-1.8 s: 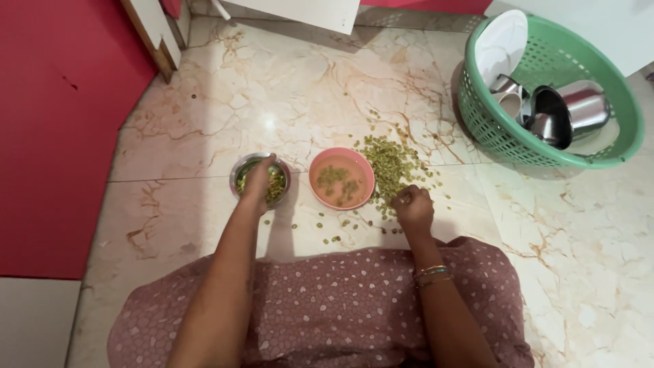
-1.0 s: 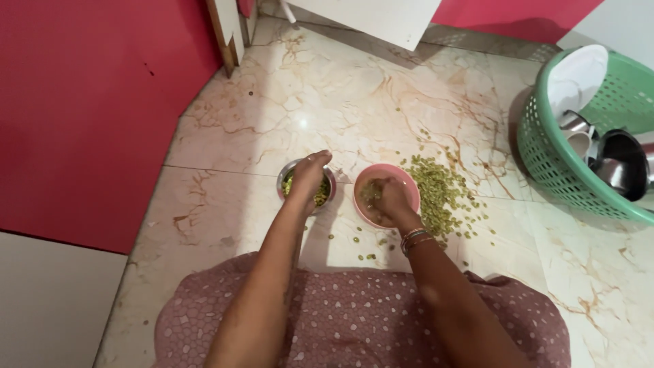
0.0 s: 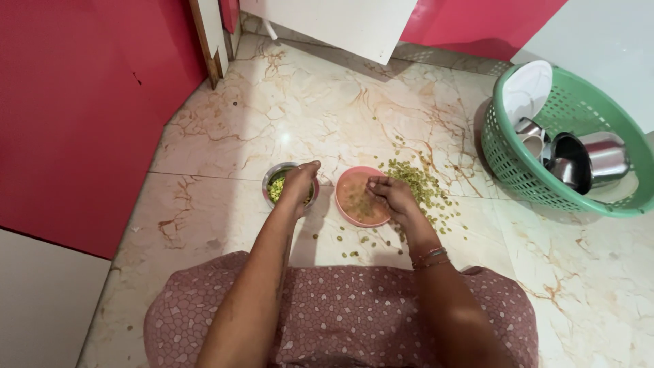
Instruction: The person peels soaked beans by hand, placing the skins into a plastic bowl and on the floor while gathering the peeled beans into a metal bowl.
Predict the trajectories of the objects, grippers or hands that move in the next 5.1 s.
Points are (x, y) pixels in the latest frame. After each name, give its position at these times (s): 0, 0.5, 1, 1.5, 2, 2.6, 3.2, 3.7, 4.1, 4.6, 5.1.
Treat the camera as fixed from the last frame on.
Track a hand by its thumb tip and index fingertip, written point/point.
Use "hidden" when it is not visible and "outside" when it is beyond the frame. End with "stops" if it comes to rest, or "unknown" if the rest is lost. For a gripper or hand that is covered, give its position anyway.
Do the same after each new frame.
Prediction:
handful of soaked green beans: (379, 188) (387, 205) (374, 215) (369, 218) (370, 220) (373, 223) (420, 226) (404, 225) (373, 222) (372, 221) (375, 226)
left hand: (317, 163)/(320, 165) (316, 167)/(319, 174) (349, 196)/(350, 200) (352, 204)/(348, 199) (352, 209)/(353, 209) (356, 205)/(359, 204) (342, 196)/(350, 195) (352, 196)/(353, 201) (356, 205)/(358, 206) stops
right hand: (373, 183)/(369, 180) (382, 203)/(381, 199) (370, 203)/(365, 200) (362, 211)/(358, 206) (363, 213)/(361, 210) (369, 204)/(361, 205) (417, 214)/(414, 206) (399, 209)/(393, 205) (367, 213)/(363, 210) stops

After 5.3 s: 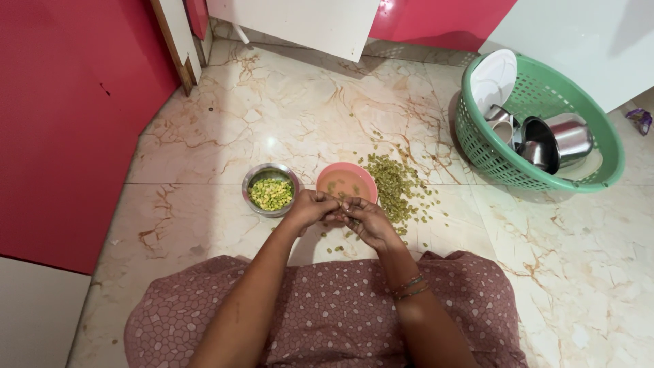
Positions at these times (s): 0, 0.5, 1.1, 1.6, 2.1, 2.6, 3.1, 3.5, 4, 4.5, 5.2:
handful of soaked green beans: (356, 220) (356, 217) (403, 220) (375, 220) (357, 219) (353, 222) (356, 219) (357, 219) (401, 221) (357, 221) (357, 218)
left hand: (336, 203)/(337, 204) (337, 203)/(339, 207) (319, 201)/(326, 201) (334, 201)/(336, 208) (338, 205)/(336, 206) (336, 202)/(337, 204) (339, 205)/(338, 205) (337, 206)/(338, 208) (322, 194)/(327, 198) (337, 204)/(337, 206) (338, 204)/(339, 206)
right hand: (348, 206)/(345, 203) (349, 204)/(343, 203) (403, 211)/(399, 202) (371, 203)/(367, 201) (352, 201)/(347, 203) (346, 209)/(347, 203) (350, 206)/(345, 198) (351, 211)/(348, 207) (398, 211)/(396, 201) (350, 208)/(346, 203) (350, 208)/(346, 201)

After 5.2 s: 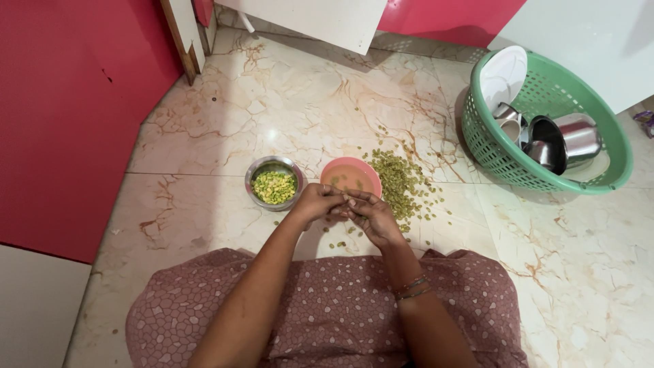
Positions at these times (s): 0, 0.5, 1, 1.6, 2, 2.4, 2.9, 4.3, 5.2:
handful of soaked green beans: (361, 213) (365, 210) (402, 213) (361, 213) (361, 212) (359, 213) (360, 212) (413, 217) (388, 211)
left hand: (343, 197)/(343, 200) (337, 193)/(339, 199) (334, 189)/(336, 197) (338, 194)/(339, 196) (341, 193)/(341, 199) (341, 195)/(341, 201) (341, 197)/(343, 200) (306, 167)/(310, 167) (323, 178)/(324, 182)
right hand: (354, 202)/(350, 195) (359, 201)/(355, 197) (402, 202)/(402, 191) (357, 196)/(355, 193) (353, 196)/(351, 194) (352, 199)/(348, 194) (354, 198)/(350, 194) (412, 205)/(412, 197) (384, 202)/(384, 188)

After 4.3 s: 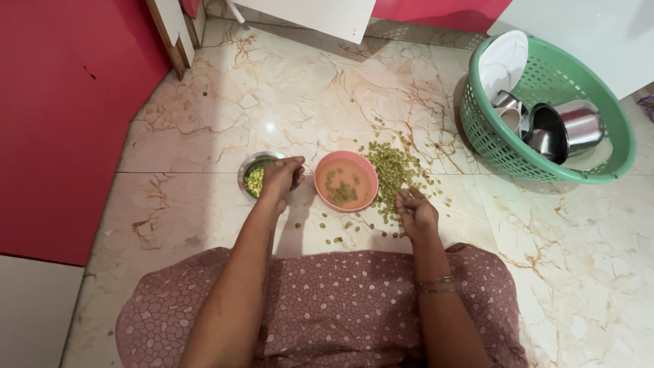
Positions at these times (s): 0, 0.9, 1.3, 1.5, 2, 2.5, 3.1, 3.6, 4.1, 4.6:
handful of soaked green beans: (410, 210) (384, 205) (358, 205) (357, 206) (346, 201) (344, 201) (343, 201) hidden hidden hidden
left hand: (300, 162)/(304, 162) (317, 173)/(318, 177) (337, 194)/(337, 196) (338, 193)/(337, 196) (337, 196)/(337, 197) (335, 193)/(338, 194) (336, 193)/(339, 197) (283, 158)/(283, 160) (261, 224)/(256, 228) (264, 224)/(256, 223)
right hand: (409, 198)/(409, 189) (380, 196)/(380, 181) (352, 196)/(351, 188) (352, 199)/(349, 193) (350, 201)/(347, 194) (348, 195)/(345, 190) (346, 197)/(345, 194) (370, 199)/(368, 196) (414, 194)/(414, 190) (408, 200)/(409, 196)

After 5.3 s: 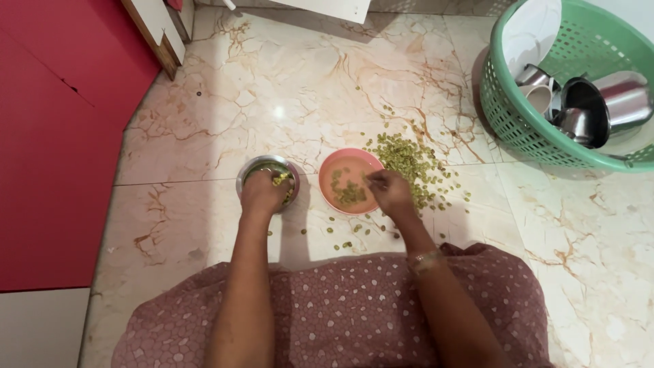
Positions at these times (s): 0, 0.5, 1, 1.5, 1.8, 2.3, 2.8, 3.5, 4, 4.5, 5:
handful of soaked green beans: (350, 193) (341, 177) (349, 196) (362, 181) (363, 175) (385, 172) (364, 184) (356, 198) (355, 196) (374, 191) (401, 189)
left hand: (291, 183)/(276, 178) (302, 181)/(288, 176) (303, 186)/(290, 182) (304, 185)/(291, 182) (307, 186)/(294, 183) (307, 199)/(298, 185) (312, 190)/(308, 180) (331, 185)/(329, 181) (330, 184)/(334, 184) (328, 182)/(329, 182) (323, 178)/(326, 180)
right hand: (372, 184)/(372, 177) (336, 184)/(336, 173) (343, 201)/(348, 203) (362, 163)/(352, 168) (356, 172)/(352, 167) (374, 169)/(374, 170) (371, 173)/(357, 162) (346, 186)/(343, 180) (347, 184)/(341, 178) (369, 175)/(362, 174) (403, 187)/(399, 164)

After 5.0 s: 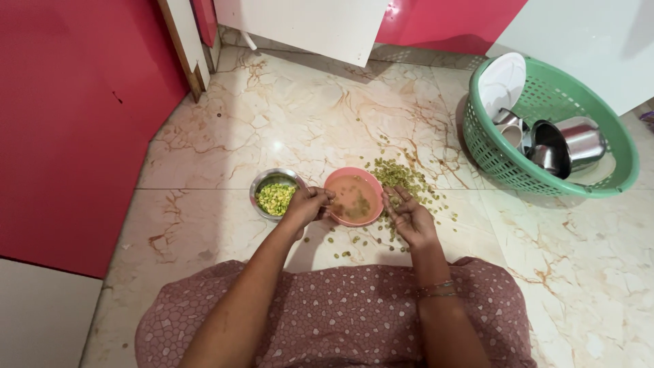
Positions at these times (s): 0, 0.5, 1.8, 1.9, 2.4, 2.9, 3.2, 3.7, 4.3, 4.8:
handful of soaked green beans: (399, 209) (380, 206) (360, 216) (361, 215) (360, 217) (359, 219) (360, 218) (370, 212) (361, 214) (354, 219)
left hand: (329, 195)/(331, 198) (330, 195)/(334, 196) (345, 200)/(345, 200) (342, 199)/(343, 200) (340, 202)/(339, 199) (341, 205)/(339, 204) (341, 204)/(342, 205) (337, 197)/(339, 201) (352, 218)/(352, 212) (349, 213)/(346, 207)
right hand: (400, 207)/(396, 186) (385, 207)/(379, 187) (358, 203)/(354, 194) (358, 200)/(355, 197) (355, 203)/(351, 197) (351, 207)/(348, 202) (353, 206)/(349, 200) (378, 198)/(363, 189) (394, 189)/(354, 193) (386, 192)/(347, 199)

